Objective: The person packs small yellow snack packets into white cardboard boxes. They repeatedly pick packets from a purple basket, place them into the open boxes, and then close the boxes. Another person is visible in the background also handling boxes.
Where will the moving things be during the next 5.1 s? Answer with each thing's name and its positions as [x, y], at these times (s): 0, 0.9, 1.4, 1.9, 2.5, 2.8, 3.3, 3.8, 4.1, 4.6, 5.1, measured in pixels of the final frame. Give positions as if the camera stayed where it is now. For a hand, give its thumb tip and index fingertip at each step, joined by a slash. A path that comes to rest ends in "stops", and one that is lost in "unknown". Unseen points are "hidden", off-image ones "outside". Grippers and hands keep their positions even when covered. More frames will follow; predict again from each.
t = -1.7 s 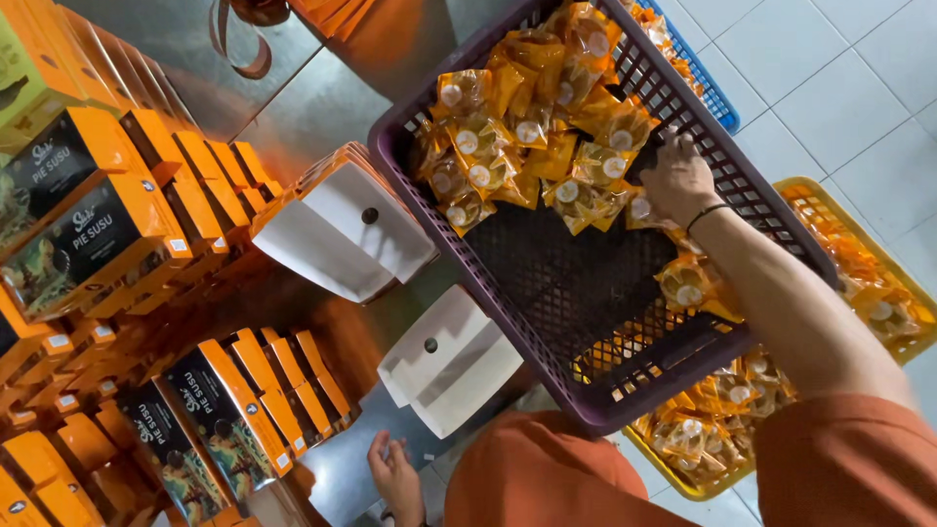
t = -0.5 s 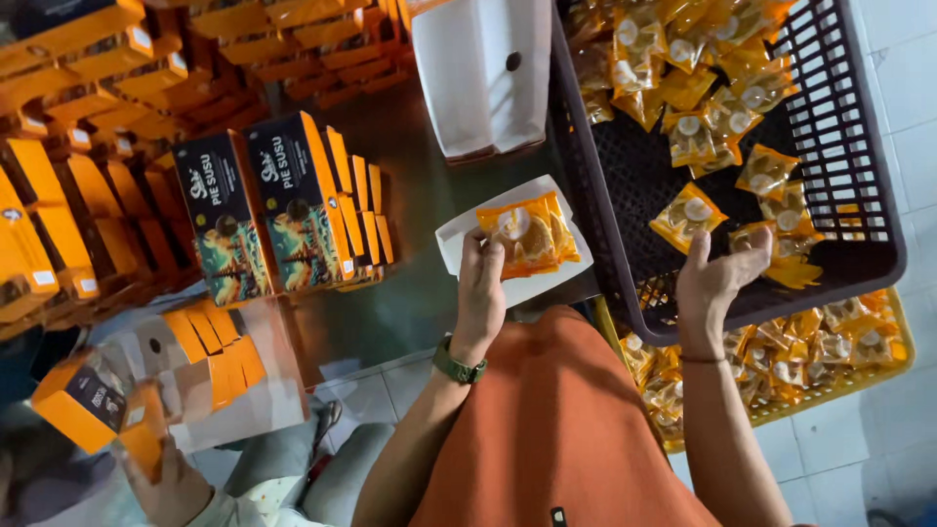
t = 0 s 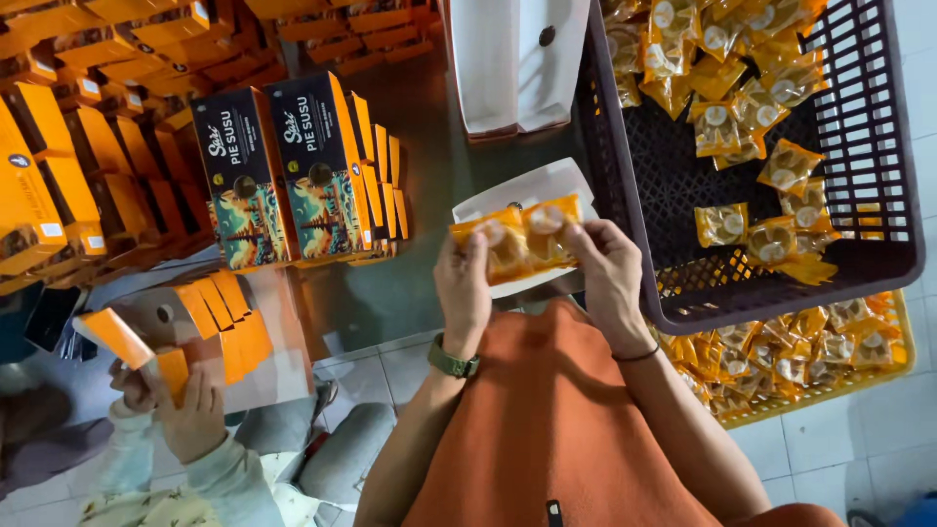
white cardboard snack box with printed lid: [527, 227] [530, 228] [523, 227] [529, 234] [511, 233] stops
bunch of yellow snack packets: [515, 239] [509, 269] [490, 271] [470, 272] stops
bunch of yellow snack packets: hidden hidden hidden [765, 244] [777, 168] [679, 201] [538, 241] [518, 268] [529, 270] [511, 265] [511, 265]
single yellow snack packet: [720, 224] [720, 224] [720, 224] [720, 224] [720, 224] [720, 224] [720, 224] [720, 224] [720, 224] [719, 244] [720, 248]
left hand: [477, 242]/[480, 232] [486, 289]/[468, 269] [507, 287]/[492, 245] [503, 270]/[484, 250] [556, 244]/[526, 222] [688, 218]/[645, 169] [537, 255]/[513, 250] [502, 294]/[488, 251] [541, 283]/[536, 244] [503, 283]/[485, 255] [492, 291]/[471, 275]
right hand: [569, 235]/[571, 235] [517, 277]/[533, 265] [524, 267]/[514, 260] [766, 247]/[795, 239] [785, 160]/[805, 173] [708, 213]/[718, 181] [550, 246]/[554, 244] [525, 279]/[543, 266] [562, 278]/[551, 260] [720, 247]/[732, 229] [770, 120]/[789, 139]

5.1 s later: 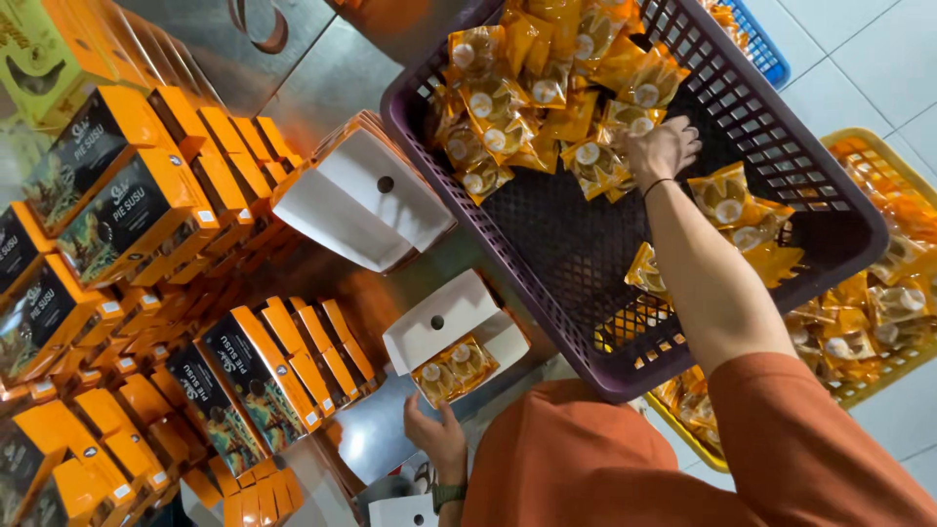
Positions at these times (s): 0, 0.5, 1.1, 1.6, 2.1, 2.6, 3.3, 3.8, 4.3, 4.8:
white cardboard snack box with printed lid: [455, 340] [455, 340] [455, 340] [455, 340] [449, 340] [447, 343] [468, 367] [454, 358] stops
bunch of yellow snack packets: [632, 132] [631, 163] [510, 289] [465, 377] [485, 343] [488, 344] hidden hidden hidden hidden
left hand: [438, 403]/[415, 396] [438, 405]/[418, 397] [500, 350]/[488, 326] [437, 396]/[444, 366] [454, 388]/[421, 361] [405, 390]/[384, 382] [422, 395]/[398, 381] [402, 387]/[390, 380] [442, 397]/[408, 364] [445, 373]/[423, 355]
right hand: [636, 124]/[669, 131] [622, 172]/[652, 164] [537, 301]/[536, 294] [475, 376]/[481, 345] [487, 348]/[489, 316] [497, 328]/[508, 312] [502, 341]/[490, 313] [493, 341]/[501, 315] [478, 392]/[451, 343] [473, 389]/[455, 338]

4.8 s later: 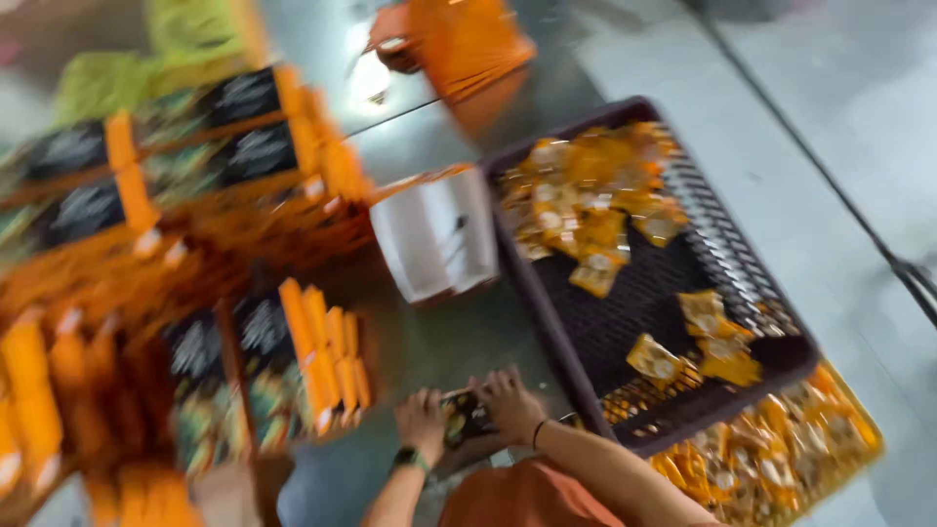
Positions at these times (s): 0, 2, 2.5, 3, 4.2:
white cardboard snack box with printed lid: [466, 414] [246, 324] stops
white cardboard snack box: [435, 234] [484, 335] [483, 383] [470, 383] [470, 383]
bunch of yellow snack packets: hidden hidden [568, 209] [571, 200] [584, 333]
left hand: [454, 422]/[439, 396] [387, 422]/[408, 396] [442, 435]/[428, 433] [425, 469]/[408, 463] [537, 340]/[537, 328]
right hand: [476, 446]/[471, 389] [420, 397]/[411, 404] [593, 336]/[580, 330] [574, 208]/[567, 225] [600, 349]/[594, 352]

